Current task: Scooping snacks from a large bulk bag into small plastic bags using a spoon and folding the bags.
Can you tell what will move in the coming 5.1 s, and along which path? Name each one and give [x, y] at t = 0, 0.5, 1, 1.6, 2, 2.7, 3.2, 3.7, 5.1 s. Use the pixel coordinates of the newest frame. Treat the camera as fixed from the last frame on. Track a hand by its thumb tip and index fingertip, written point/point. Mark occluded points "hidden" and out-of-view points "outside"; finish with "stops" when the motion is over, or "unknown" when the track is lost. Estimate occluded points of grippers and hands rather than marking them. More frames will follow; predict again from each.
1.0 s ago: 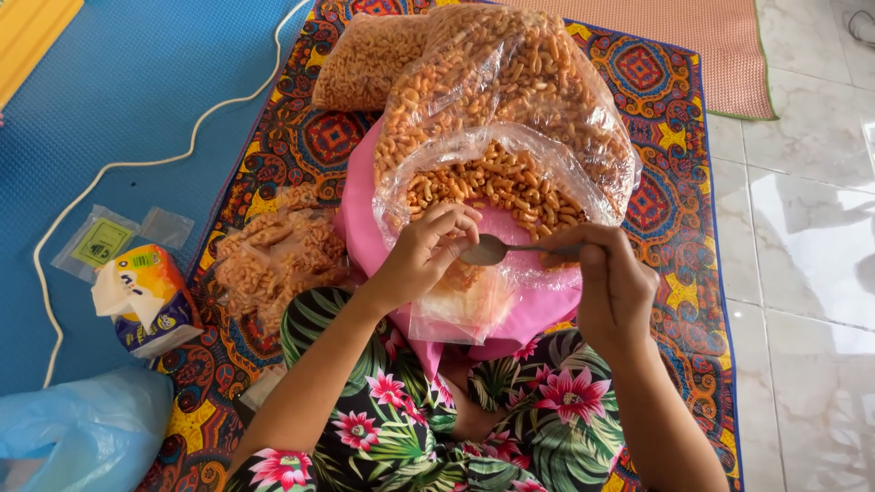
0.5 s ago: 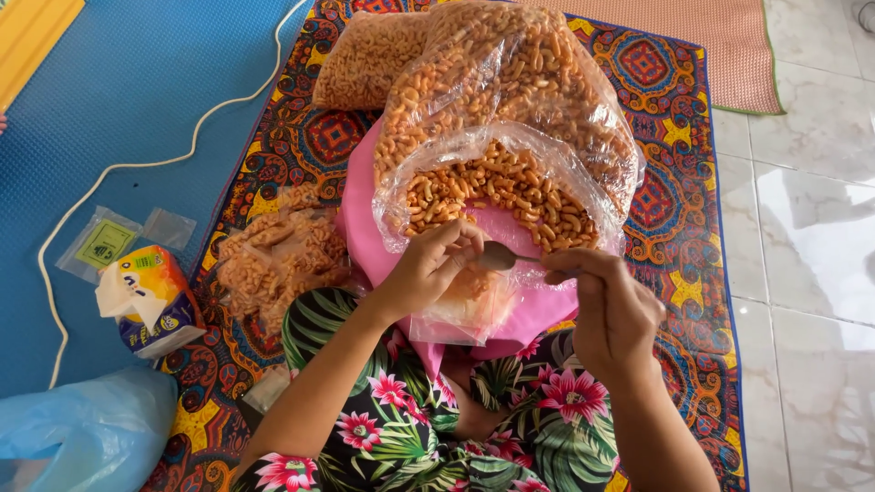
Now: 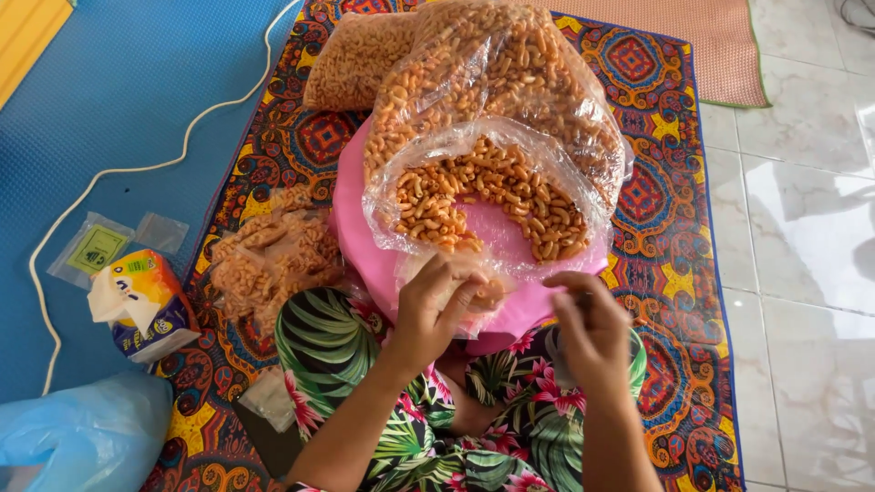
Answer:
metal spoon: [563, 353] [559, 351] [556, 349] [553, 351] [549, 360] [544, 374] [566, 380] [597, 357] hidden
small clear bag filled with snacks: [477, 288] [488, 310] [497, 326] [494, 326] [478, 339] [254, 261] hidden hidden hidden
left hand: [482, 285]/[482, 281] [467, 296]/[472, 291] [513, 352]/[519, 308] [499, 328]/[494, 322] [462, 336]/[454, 332] [280, 261]/[256, 244] [302, 261]/[265, 232] [446, 299]/[456, 284] [450, 306]/[462, 296]
right hand: [555, 298]/[549, 281] [527, 317]/[526, 313] [523, 334]/[526, 324] [519, 332]/[520, 326] [514, 337]/[516, 332] [544, 322]/[532, 320] [587, 330]/[562, 323] [619, 346]/[592, 339] [505, 340]/[495, 328]

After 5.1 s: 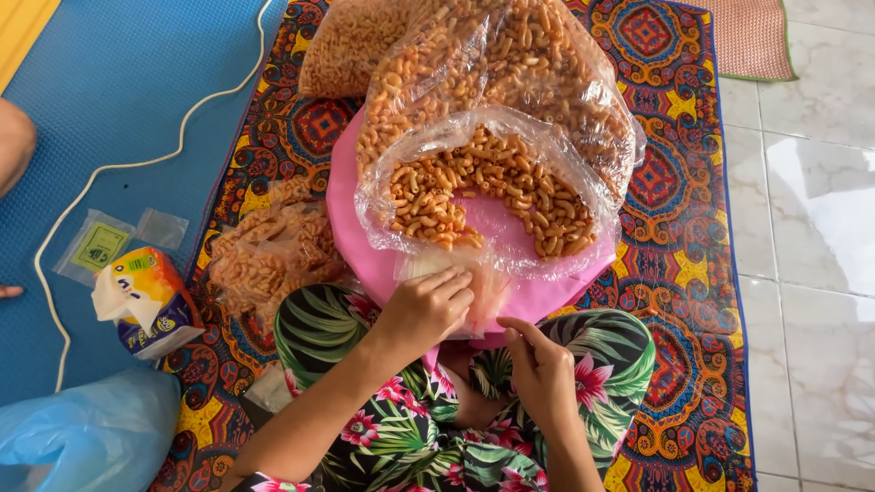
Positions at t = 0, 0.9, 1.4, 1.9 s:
small empty clear plastic bag: [462, 288] [477, 301] [496, 284] [509, 285]
left hand: [453, 301]/[465, 291] [464, 291]/[471, 293] [485, 306]/[485, 295] [482, 319]/[494, 307]
right hand: [510, 337]/[500, 323] [546, 310]/[530, 286] [553, 298]/[557, 300] [500, 329]/[493, 316]

